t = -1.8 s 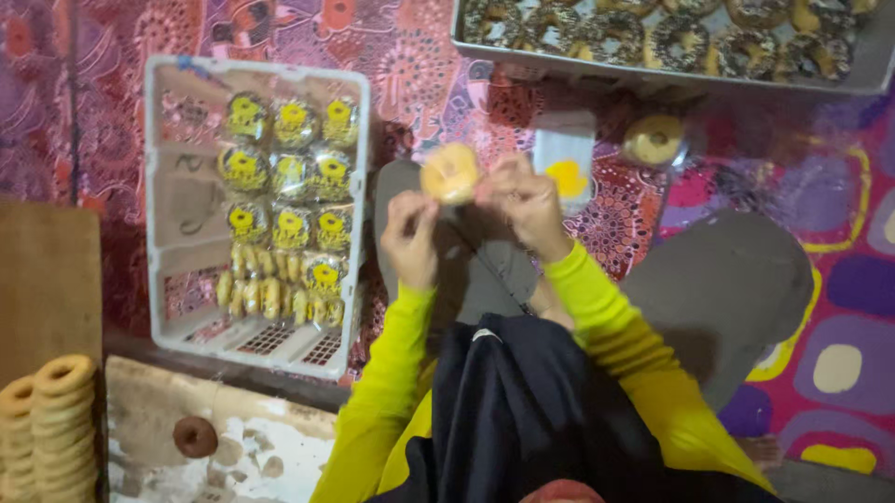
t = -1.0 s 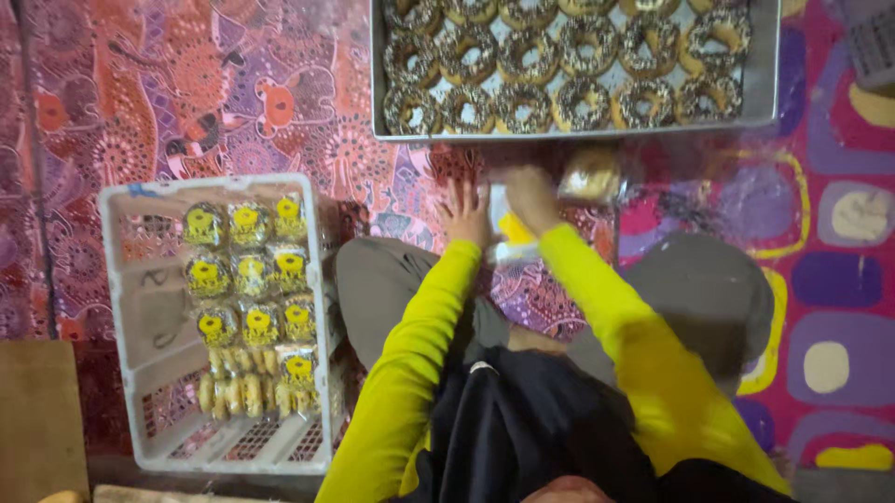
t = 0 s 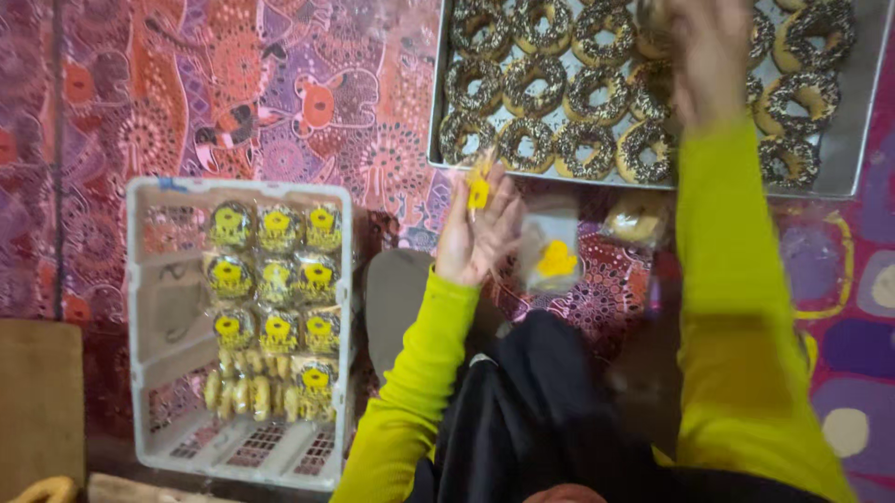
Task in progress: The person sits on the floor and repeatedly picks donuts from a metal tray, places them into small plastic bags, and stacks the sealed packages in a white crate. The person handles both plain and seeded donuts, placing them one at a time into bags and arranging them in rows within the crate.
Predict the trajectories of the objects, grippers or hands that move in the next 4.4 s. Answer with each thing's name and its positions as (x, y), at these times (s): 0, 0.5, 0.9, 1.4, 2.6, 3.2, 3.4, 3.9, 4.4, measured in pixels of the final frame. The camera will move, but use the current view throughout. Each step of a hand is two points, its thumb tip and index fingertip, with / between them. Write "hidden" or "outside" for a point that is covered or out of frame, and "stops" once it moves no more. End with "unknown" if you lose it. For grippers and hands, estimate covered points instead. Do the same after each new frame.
bagged donut: (636, 219) (636, 219) (636, 219) (636, 219) (649, 241) (229, 423) (244, 380) (271, 372) (271, 372)
bagged donut: (629, 206) (629, 206) (629, 206) (629, 206) (629, 206) (629, 206) (629, 206) (629, 206) (557, 315)
chocolate sprinkle donut: hidden (560, 294) (594, 376) hidden (626, 244) (203, 437) (228, 379) (254, 370) (254, 370)
clear bag with yellow logo: (478, 187) (542, 241) (586, 346) hidden (625, 242) (203, 437) (228, 379) (254, 370) (254, 370)
left hand: (456, 183)/(494, 172) (554, 261)/(544, 229) (552, 307)/(565, 295) (572, 430)/(586, 423) (597, 266)/(587, 231) (192, 439)/(197, 419) (221, 370)/(223, 374) (506, 231)/(477, 215) (554, 346)/(538, 273)
right hand: (723, 48)/(694, 40) (583, 298)/(590, 246) (611, 325)/(612, 308) (586, 416)/(564, 376) (659, 249)/(636, 239) (505, 356)/(488, 354) (528, 358)/(510, 354) (664, 214)/(683, 207) (579, 307)/(539, 298)

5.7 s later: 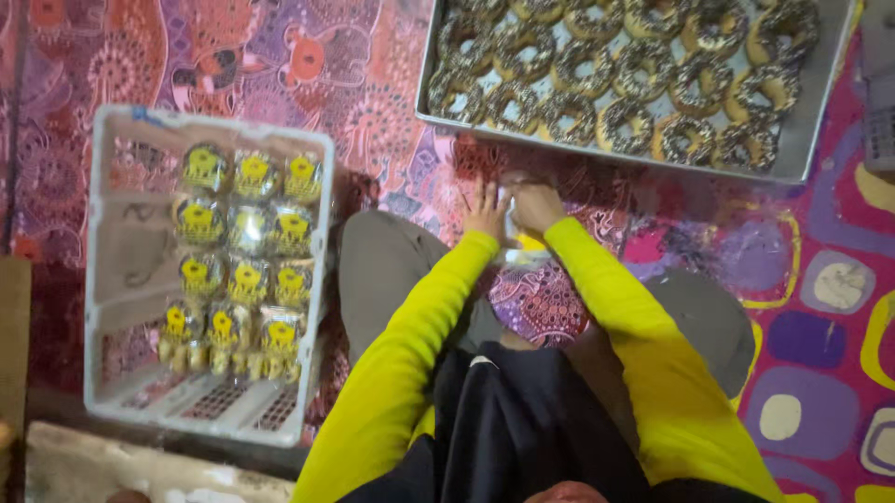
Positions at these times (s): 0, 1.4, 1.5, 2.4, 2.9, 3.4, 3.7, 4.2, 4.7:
chocolate sprinkle donut: (527, 53) (543, 204) (527, 249) (602, 341) (575, 436) (489, 357) (430, 316) (602, 220) (602, 220)
clear bag with yellow logo: (523, 231) (463, 152) (500, 167) (596, 332) (572, 430) (489, 355) (430, 315) (602, 220) (602, 220)
clear bag with yellow logo: hidden (535, 231) (535, 231) (535, 231) (535, 231) (535, 231) (535, 231) (521, 230) (493, 203)
left hand: (522, 247)/(513, 186) (432, 141)/(458, 130) (461, 150)/(485, 138) (597, 323)/(566, 249) (564, 384)/(576, 369) (440, 315)/(443, 312) (412, 328)/(409, 317) (517, 255)/(510, 192) (480, 207)/(469, 185)
right hand: (518, 205)/(516, 192) (580, 209)/(552, 185) (565, 252)/(534, 227) (615, 297)/(610, 281) (714, 274)/(727, 250) (504, 313)/(496, 309) (454, 317)/(458, 304) (522, 210)/(525, 207) (493, 283)/(492, 228)

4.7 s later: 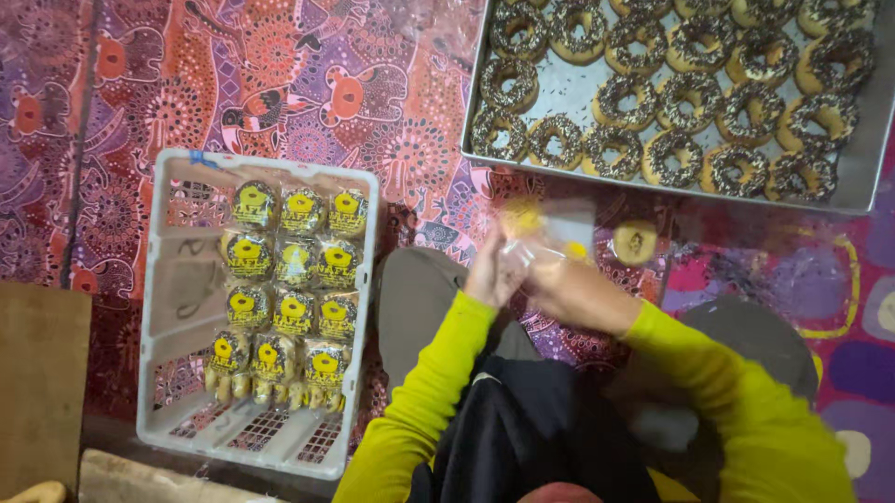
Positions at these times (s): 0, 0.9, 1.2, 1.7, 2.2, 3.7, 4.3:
chocolate sprinkle donut: (576, 31) (544, 268) (554, 276) (607, 415) (547, 443) (626, 248) hidden
clear bag with yellow logo: (522, 235) (511, 243) (546, 272) (606, 410) (548, 435) (626, 248) hidden
clear bag with yellow logo: (568, 235) (568, 235) (568, 235) (568, 235) (568, 235) (553, 272) (424, 229)
left hand: (508, 237)/(497, 215) (512, 236)/(516, 214) (544, 260)/(552, 245) (599, 370)/(605, 346) (572, 408)/(592, 369) (543, 282)/(534, 220) (404, 209)/(427, 200)
right hand: (523, 314)/(521, 259) (544, 317)/(633, 243) (596, 314)/(652, 288) (630, 390)/(638, 376) (564, 445)/(555, 395) (545, 242)/(541, 235) (544, 150)/(543, 137)

